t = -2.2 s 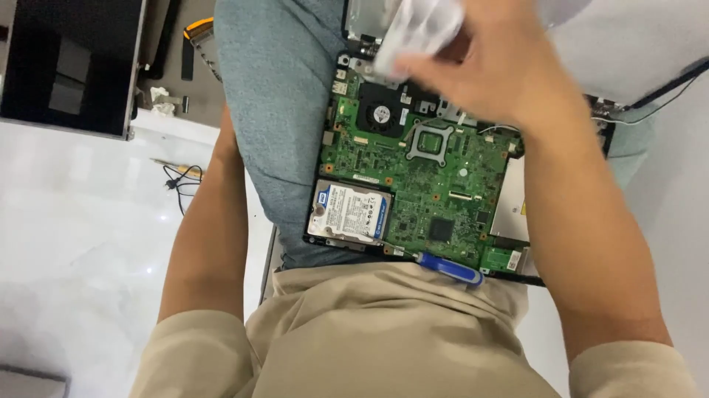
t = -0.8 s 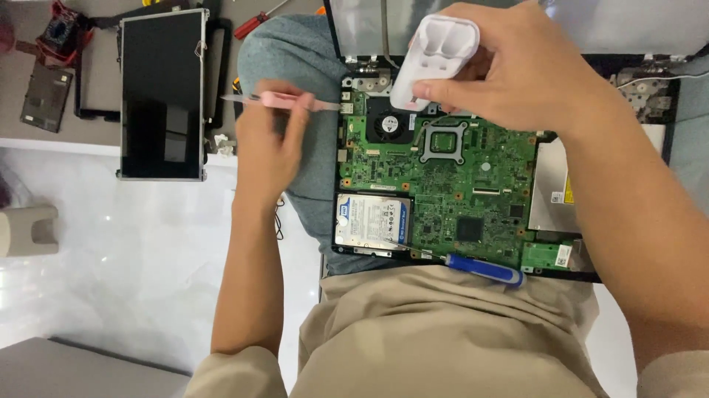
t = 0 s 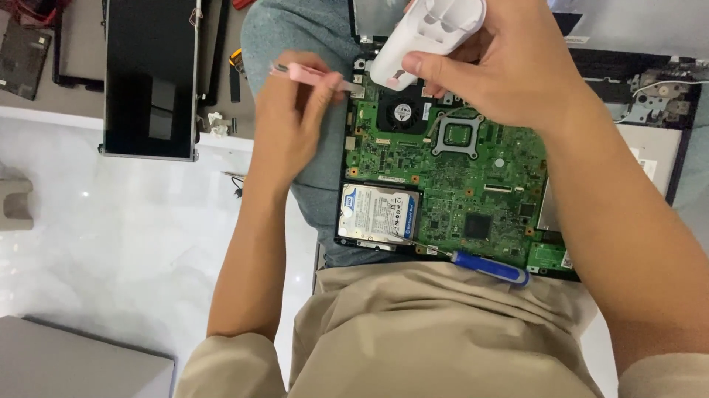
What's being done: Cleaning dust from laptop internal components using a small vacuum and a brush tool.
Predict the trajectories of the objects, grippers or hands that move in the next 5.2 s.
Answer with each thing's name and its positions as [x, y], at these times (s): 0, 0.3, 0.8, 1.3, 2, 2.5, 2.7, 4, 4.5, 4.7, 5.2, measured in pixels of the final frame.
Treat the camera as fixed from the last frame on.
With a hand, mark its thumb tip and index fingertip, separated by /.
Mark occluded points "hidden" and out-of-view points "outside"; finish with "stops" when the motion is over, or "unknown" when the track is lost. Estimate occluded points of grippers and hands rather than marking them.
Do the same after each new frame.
white cleaning brush with grey bristles: [423, 42] [425, 42] [439, 151] [448, 164] stops
pink cleaning pen: [314, 77] [318, 83] [281, 80] [313, 104] [333, 111] [336, 113] [356, 121] [420, 160] [410, 121] [398, 71] [392, 72]
left hand: [338, 78]/[328, 75] [339, 84]/[330, 77] [298, 74]/[305, 73] [315, 97]/[332, 95] [340, 108]/[348, 99] [350, 112]/[356, 97] [365, 121]/[371, 109] [345, 144]/[340, 135] [294, 115]/[300, 116] [278, 100]/[273, 105] [293, 100]/[280, 100]
right hand: [415, 69]/[418, 18] [417, 71]/[419, 18] [435, 134]/[431, 80] [446, 149]/[446, 96] [427, 148]/[426, 133] [429, 143]/[425, 128] [433, 152]/[432, 139] [441, 180]/[431, 158] [421, 132]/[403, 113] [409, 81]/[392, 65] [404, 80]/[386, 66]

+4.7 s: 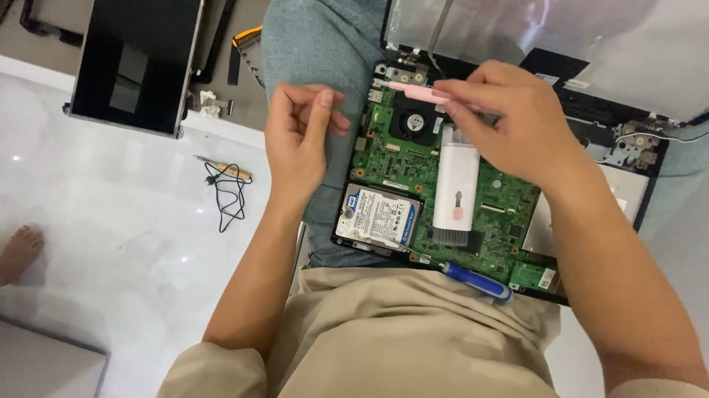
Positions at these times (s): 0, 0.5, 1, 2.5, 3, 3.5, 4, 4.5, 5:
pink cleaning pen: [443, 97] [434, 97] [429, 96] [416, 90] [405, 92] [408, 92] [403, 90] [476, 103] [456, 70]
left hand: [327, 100]/[320, 104] [340, 104]/[327, 101] [355, 108]/[358, 94] [345, 104]/[347, 85] [344, 105]/[346, 91] [346, 106]/[350, 96] [344, 107]/[348, 98] [410, 113]/[411, 94] outside
right hand: [452, 108]/[439, 91] [443, 107]/[430, 90] [442, 107]/[426, 94] [430, 97]/[415, 84] [418, 99]/[404, 79] [423, 100]/[409, 82] [419, 98]/[405, 82] [490, 152]/[468, 82] [418, 74]/[407, 62]

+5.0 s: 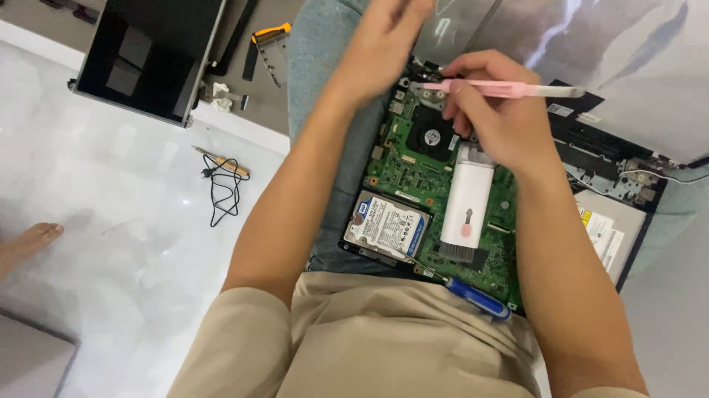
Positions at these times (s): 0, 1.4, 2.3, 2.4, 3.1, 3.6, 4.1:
pink cleaning pen: [495, 88] [481, 79] [480, 83] [479, 85] [480, 88] [475, 100] [472, 100]
left hand: [426, 4]/outside outside outside/[461, 5] outside/[460, 7] [415, 4]/[454, 6] [419, 7]/[455, 10] [419, 8]/[455, 12]
right hand: [457, 87]/[448, 75] [442, 82]/[441, 84] [442, 91]/[436, 92] [442, 91]/[437, 94] [441, 97]/[436, 97] [439, 107]/[441, 103] [436, 106]/[431, 103]

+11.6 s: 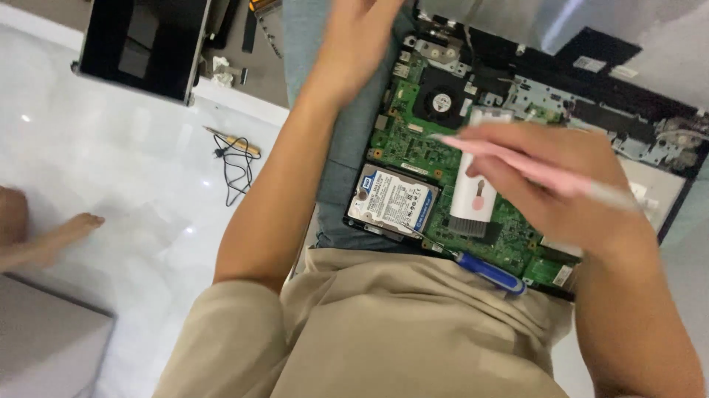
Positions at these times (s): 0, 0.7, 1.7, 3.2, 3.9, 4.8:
white cleaning brush with grey bristles: [477, 177] [487, 163] [564, 137] outside [525, 126] [683, 183]
pink cleaning pen: [534, 170] [531, 167] [648, 184] [641, 210] [585, 174] [585, 174]
right hand: [482, 168]/[471, 133] [468, 180]/[514, 158] [520, 182]/[628, 155] [625, 247]/[651, 199] [559, 233]/[596, 159] outside

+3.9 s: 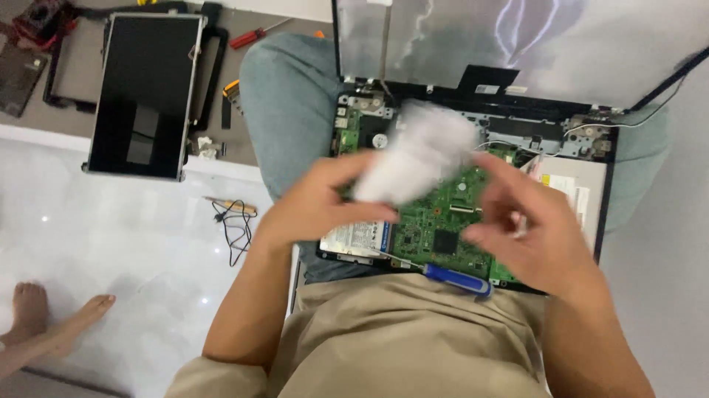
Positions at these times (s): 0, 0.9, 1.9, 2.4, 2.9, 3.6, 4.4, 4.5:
white cleaning brush with grey bristles: [414, 155] [554, 170] [412, 187] [422, 205] [403, 205] [347, 182] [329, 163] [336, 208]
blue-handled screwdriver: [445, 276] [441, 276] [257, 112] [281, 93] [280, 94] [274, 95] [267, 91] [267, 90]
left hand: [385, 218]/[395, 167] [403, 265]/[427, 248] [253, 130]/[247, 114] [281, 106]/[260, 96] [279, 107]/[262, 97] [270, 111]/[255, 101] [262, 107]/[246, 99] [264, 107]/[245, 99]
right hand: [474, 230]/[477, 167] [578, 170]/[580, 132] [396, 216]/[394, 177] [418, 228]/[409, 190] [398, 229]/[387, 197] [332, 206]/[323, 181] [325, 201]/[298, 158] [336, 242]/[300, 204]

